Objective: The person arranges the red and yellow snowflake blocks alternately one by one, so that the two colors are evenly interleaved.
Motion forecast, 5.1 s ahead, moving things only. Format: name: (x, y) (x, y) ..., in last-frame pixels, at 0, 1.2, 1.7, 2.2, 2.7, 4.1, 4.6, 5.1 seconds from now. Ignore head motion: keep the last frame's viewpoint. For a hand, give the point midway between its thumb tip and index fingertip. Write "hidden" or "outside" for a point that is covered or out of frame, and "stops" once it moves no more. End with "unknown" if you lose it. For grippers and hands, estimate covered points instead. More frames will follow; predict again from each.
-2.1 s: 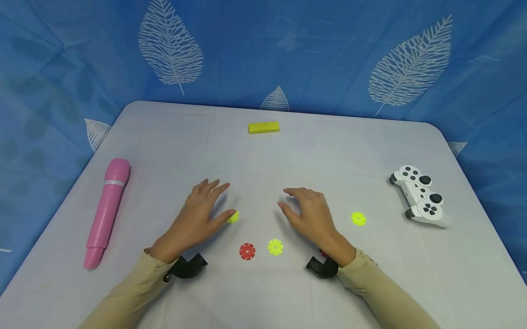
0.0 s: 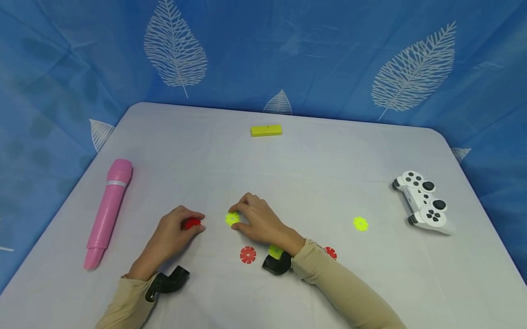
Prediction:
red snowflake block: (193, 224) (215, 188) (230, 166) (235, 169) (235, 172) stops
yellow snowflake block: (232, 219) (232, 219) (233, 220) (233, 220) (233, 220) (230, 221) (232, 222) (240, 209)
left hand: (204, 224) (222, 189) (235, 165) (239, 167) (241, 171) stops
right hand: (232, 221) (232, 221) (231, 222) (231, 222) (231, 222) (229, 224) (230, 225) (240, 212)

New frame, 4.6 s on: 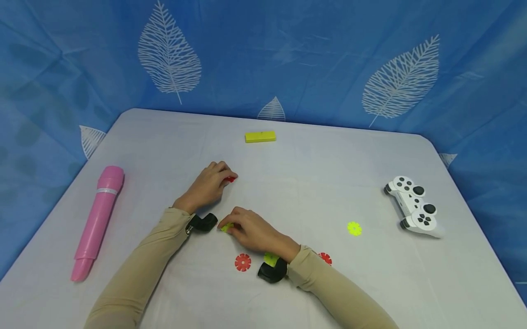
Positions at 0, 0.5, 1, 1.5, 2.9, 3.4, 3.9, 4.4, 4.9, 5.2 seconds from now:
yellow snowflake block: (226, 228) (234, 214) (244, 192) (242, 176) (241, 178) stops
left hand: (233, 179) (233, 179) (234, 179) (233, 178) (235, 177) (243, 178) (244, 180) stops
right hand: (224, 231) (234, 217) (245, 193) (244, 173) (243, 174) (240, 188) (236, 228) (243, 260) stops

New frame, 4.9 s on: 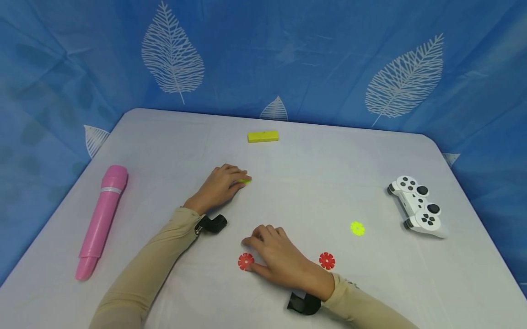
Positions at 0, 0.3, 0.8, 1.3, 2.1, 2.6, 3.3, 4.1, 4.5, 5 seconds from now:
red snowflake block: (246, 261) (245, 261) (245, 262) (244, 265) (244, 266) (243, 267) (251, 248) (273, 209) (267, 185) (250, 175)
right hand: (245, 257) (245, 262) (246, 264) (244, 266) (241, 271) (242, 272) (247, 254) (271, 212) (266, 187) (250, 177)

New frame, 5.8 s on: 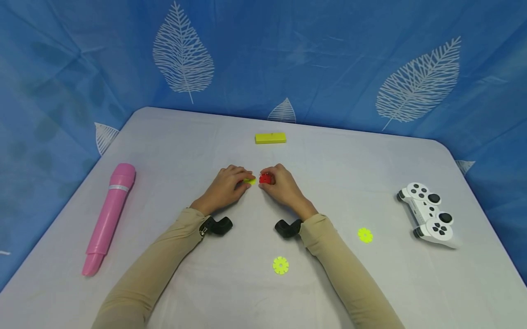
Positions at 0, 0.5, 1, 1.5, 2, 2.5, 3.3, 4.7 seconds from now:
left hand: (254, 182) (254, 181) (254, 182) (254, 182) (254, 182) (255, 179) (262, 184) (270, 184)
right hand: (262, 179) (260, 177) (260, 178) (260, 179) (260, 182) (266, 189) (283, 246) (279, 278)

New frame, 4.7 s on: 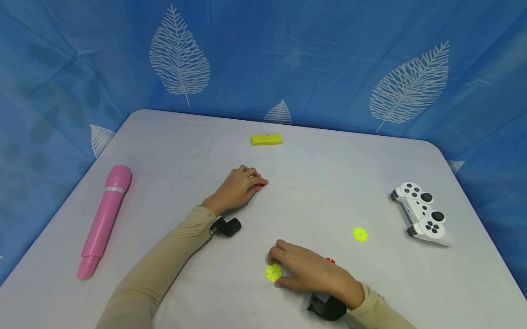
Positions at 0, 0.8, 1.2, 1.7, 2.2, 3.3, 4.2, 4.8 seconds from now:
yellow snowflake block: (273, 272) (273, 281) (273, 285) (279, 260) (287, 227) (274, 176) (272, 182) (271, 184)
right hand: (275, 278) (271, 289) (271, 290) (274, 267) (285, 229) (272, 176) (270, 181) (269, 182)

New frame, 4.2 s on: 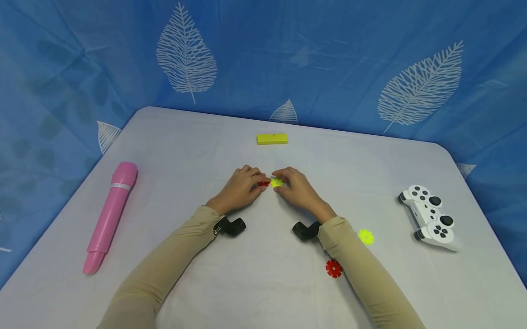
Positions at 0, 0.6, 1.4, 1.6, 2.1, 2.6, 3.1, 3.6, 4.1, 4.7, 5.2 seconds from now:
red snowflake block: (333, 269) (333, 269) (333, 269) (333, 269) (333, 269) (333, 269) (338, 278) (339, 273) (339, 270) (338, 249) (330, 227)
left hand: (269, 184) (269, 184) (277, 185) (281, 187) stops
right hand: (275, 181) (274, 182) (284, 198) (286, 211) (305, 245) (324, 280) (334, 283) (337, 276) (338, 273) (331, 249) (326, 227)

